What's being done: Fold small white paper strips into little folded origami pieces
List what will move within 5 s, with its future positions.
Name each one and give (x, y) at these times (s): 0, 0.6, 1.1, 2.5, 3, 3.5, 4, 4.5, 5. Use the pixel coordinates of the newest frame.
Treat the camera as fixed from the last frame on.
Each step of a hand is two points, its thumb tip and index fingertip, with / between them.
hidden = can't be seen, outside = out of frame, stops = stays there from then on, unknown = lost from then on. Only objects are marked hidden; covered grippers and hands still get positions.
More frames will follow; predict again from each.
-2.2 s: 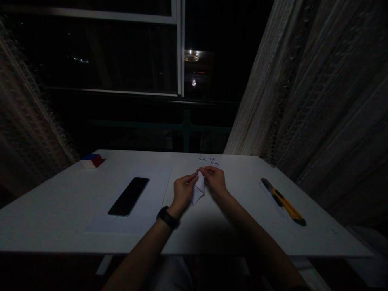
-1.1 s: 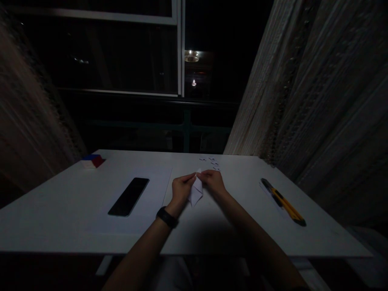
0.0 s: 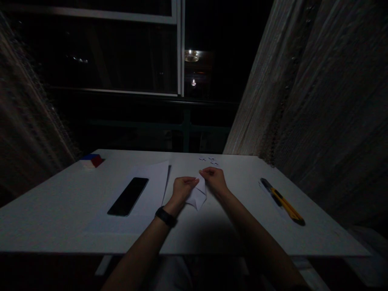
folded white origami paper: (198, 192) (197, 192) (197, 190) (194, 188) (192, 198) (191, 197) (191, 195) (193, 194) (195, 194)
left hand: (199, 181)/(197, 180) (198, 179)/(196, 178) (196, 179)/(196, 175) (192, 176)/(190, 174) (193, 176)/(191, 179) (193, 175)/(190, 178) (191, 172)/(191, 175) (189, 171)/(190, 174) (193, 174)/(193, 179)
right hand: (199, 172)/(201, 173) (198, 175)/(201, 180) (198, 173)/(200, 179) (196, 180)/(199, 187) (191, 188)/(198, 193) (191, 188)/(197, 193) (193, 188)/(198, 192) (196, 188)/(201, 192) (196, 183)/(197, 186)

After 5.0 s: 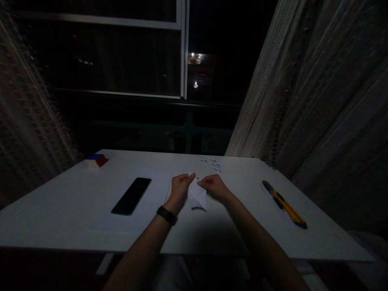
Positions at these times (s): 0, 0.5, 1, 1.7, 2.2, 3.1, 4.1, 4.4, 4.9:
folded white origami paper: (197, 195) (194, 191) (193, 190) (193, 187) (192, 186) (198, 200) (200, 195) (201, 196) (200, 200)
left hand: (196, 175)/(195, 180) (191, 172)/(192, 176) (191, 172)/(191, 176) (197, 177)/(192, 177) (196, 177)/(192, 176) (206, 190)/(200, 194) (202, 183)/(204, 178) (203, 185)/(207, 180) (206, 189)/(206, 183)
right hand: (198, 183)/(199, 187) (199, 184)/(200, 188) (198, 183)/(200, 187) (200, 184)/(200, 185) (204, 184)/(200, 183) (203, 186)/(201, 175) (205, 183)/(204, 172) (207, 187)/(203, 175) (209, 191)/(202, 179)

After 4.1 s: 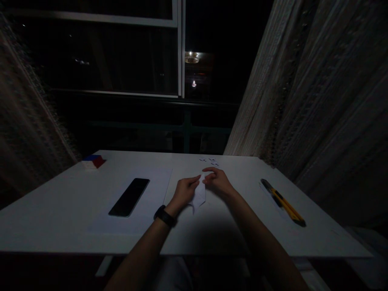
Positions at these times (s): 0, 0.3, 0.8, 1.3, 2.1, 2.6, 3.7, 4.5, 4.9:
folded white origami paper: (199, 195) (199, 195) (198, 200) (199, 199) (198, 200) (197, 200) (196, 193) (197, 186) (197, 182)
left hand: (201, 183)/(202, 177) (202, 184)/(205, 180) (204, 189)/(204, 183) (205, 189)/(205, 183) (205, 191)/(206, 185) (204, 189)/(204, 183) (197, 178)/(196, 176) (198, 177)/(196, 178) (194, 174)/(195, 173)
right hand: (203, 182)/(203, 172) (205, 187)/(201, 174) (207, 190)/(200, 179) (210, 187)/(203, 178) (214, 184)/(208, 175) (207, 185)/(206, 176) (200, 181)/(204, 174) stops

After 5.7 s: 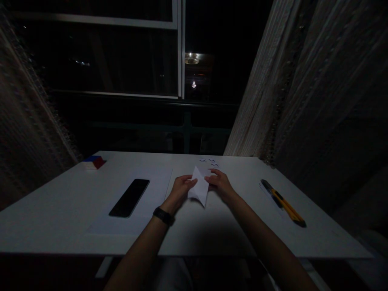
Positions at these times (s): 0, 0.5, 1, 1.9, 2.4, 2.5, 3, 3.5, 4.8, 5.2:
folded white origami paper: (199, 187) (202, 194) (199, 192) (198, 178) (199, 178) (203, 182) (201, 186) (202, 187) (202, 192) (206, 191)
right hand: (206, 178)/(207, 172) (212, 183)/(208, 176) (216, 182)/(211, 179) (207, 178)/(206, 170) (207, 177)/(207, 170) (207, 176)/(209, 170) (206, 179)/(206, 175) (207, 180)/(207, 176) (202, 186)/(200, 177) (202, 183)/(202, 178)

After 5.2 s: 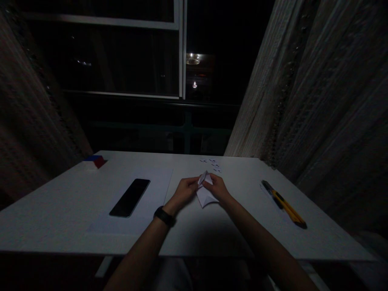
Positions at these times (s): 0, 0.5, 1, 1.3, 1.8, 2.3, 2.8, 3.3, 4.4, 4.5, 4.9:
folded white origami paper: (206, 192) (204, 190) (199, 186) (198, 191) (200, 188) (199, 194) stops
left hand: (201, 185)/(206, 178) (201, 183)/(203, 176) (197, 180)/(197, 173) (197, 182)/(197, 175) (196, 182)/(198, 176) (201, 182)/(199, 177) (203, 185)/(201, 186) (205, 187)/(201, 188) (202, 183)/(201, 180) stops

